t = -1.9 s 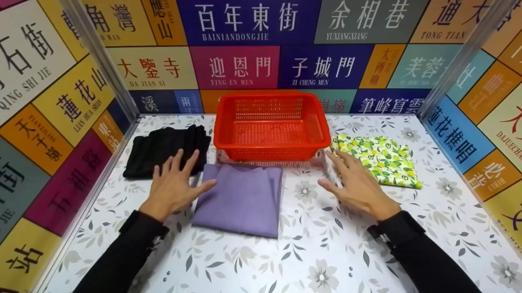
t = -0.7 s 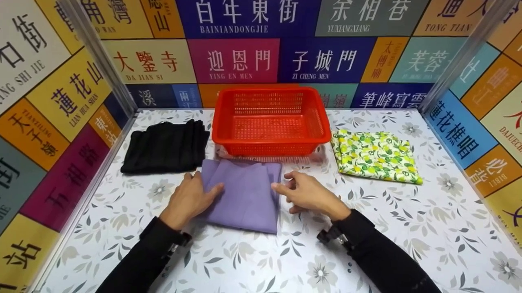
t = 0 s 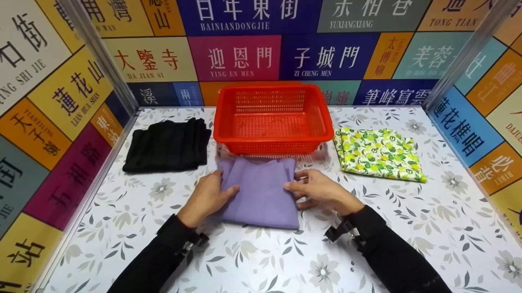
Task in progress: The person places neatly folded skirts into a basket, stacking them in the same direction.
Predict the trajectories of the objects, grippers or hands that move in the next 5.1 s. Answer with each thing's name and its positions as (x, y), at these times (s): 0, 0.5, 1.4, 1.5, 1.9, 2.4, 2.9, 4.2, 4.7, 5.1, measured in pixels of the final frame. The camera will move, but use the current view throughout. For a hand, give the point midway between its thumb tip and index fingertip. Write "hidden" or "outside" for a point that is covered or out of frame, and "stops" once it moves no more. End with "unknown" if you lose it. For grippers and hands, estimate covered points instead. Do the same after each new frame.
folded purple skirt: (258, 192) (269, 192) (279, 190) (279, 190) (282, 189) (284, 183) (282, 166) (272, 109) (270, 123) (267, 123)
left hand: (237, 178) (251, 181) (258, 179) (259, 179) (262, 177) (261, 173) (259, 154) (252, 96) (252, 108) (255, 117)
right hand: (293, 178) (297, 179) (306, 173) (306, 173) (309, 171) (312, 164) (315, 148) (299, 96) (302, 110) (310, 112)

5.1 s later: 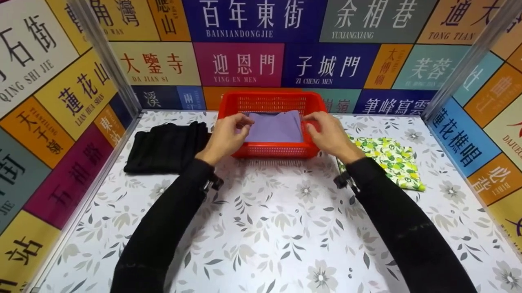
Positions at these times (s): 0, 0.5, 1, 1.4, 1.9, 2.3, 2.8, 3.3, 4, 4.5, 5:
folded lemon-print skirt: (381, 163) (381, 163) (381, 163) (376, 163) (364, 174) (353, 187) (337, 188) (307, 188) (279, 188) (274, 188) (274, 188)
left hand: (256, 122) (266, 144) (294, 163) (312, 167) (324, 174) (327, 188) (311, 194) (284, 192) (254, 194) (248, 188) (250, 185)
right hand: (311, 118) (339, 127) (348, 147) (343, 157) (333, 171) (326, 181) (316, 185) (321, 178) (319, 171) (312, 172) (306, 175)

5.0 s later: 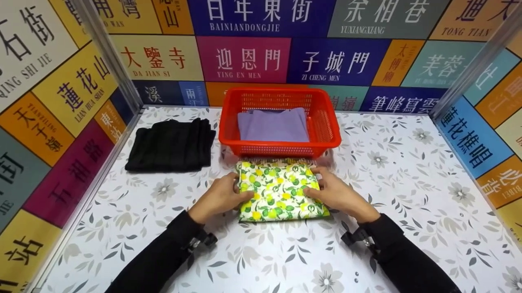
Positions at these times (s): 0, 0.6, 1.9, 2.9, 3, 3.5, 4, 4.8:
folded lemon-print skirt: (281, 190) (282, 191) (291, 187) (294, 160) (294, 155) (292, 134) (286, 121) (278, 121)
left hand: (254, 185) (259, 171) (270, 178) (269, 151) (270, 146) (270, 124) (266, 109) (261, 111)
right hand: (312, 176) (304, 180) (314, 174) (323, 149) (324, 146) (322, 129) (315, 113) (306, 110)

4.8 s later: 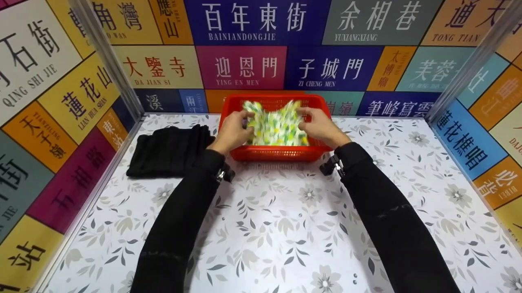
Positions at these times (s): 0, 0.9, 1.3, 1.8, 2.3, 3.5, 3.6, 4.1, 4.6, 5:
folded black pleated skirt: (170, 151) (170, 151) (170, 151) (170, 151) (171, 153) (189, 180) (192, 181) (210, 188) (229, 190) (244, 192)
left hand: (259, 117) (246, 122) (229, 121) (196, 134) (184, 147) (201, 175) (203, 176) (215, 184) (233, 187) (247, 189)
right hand: (302, 115) (310, 124) (304, 138) (288, 152) (271, 163) (228, 181) (227, 183) (236, 188) (258, 188) (273, 187)

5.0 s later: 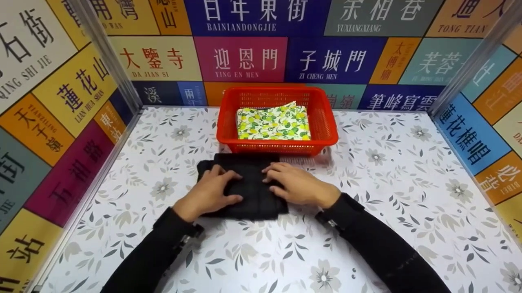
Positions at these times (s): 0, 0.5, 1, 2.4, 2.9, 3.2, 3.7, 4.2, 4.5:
folded black pleated skirt: (243, 186) (269, 187) (280, 187) (280, 187) (280, 189) (281, 189) (282, 192) stops
left hand: (246, 184) (272, 185) (281, 185) (254, 173) (265, 175) (267, 176) (270, 178) (272, 180) (275, 181)
right hand: (273, 182) (296, 181) (309, 181) (320, 167) (314, 166) (314, 165) (308, 169) (303, 180) (303, 182)

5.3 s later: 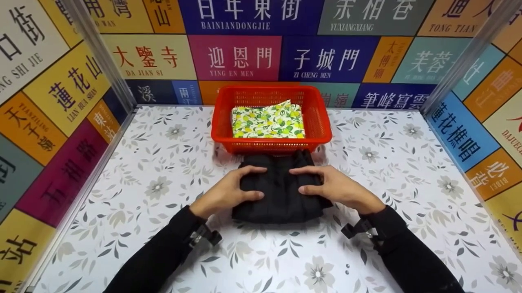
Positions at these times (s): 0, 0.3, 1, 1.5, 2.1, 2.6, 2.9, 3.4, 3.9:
folded black pleated skirt: (279, 189) (279, 186) (282, 176) (283, 154) (278, 124) (275, 111) (274, 107) (271, 114) (273, 119)
left hand: (271, 178) (272, 176) (273, 167) (271, 146) (264, 114) (261, 103) (260, 99) (257, 106) (251, 111)
right hand: (299, 177) (300, 176) (305, 167) (309, 145) (303, 116) (299, 104) (297, 100) (295, 106) (305, 107)

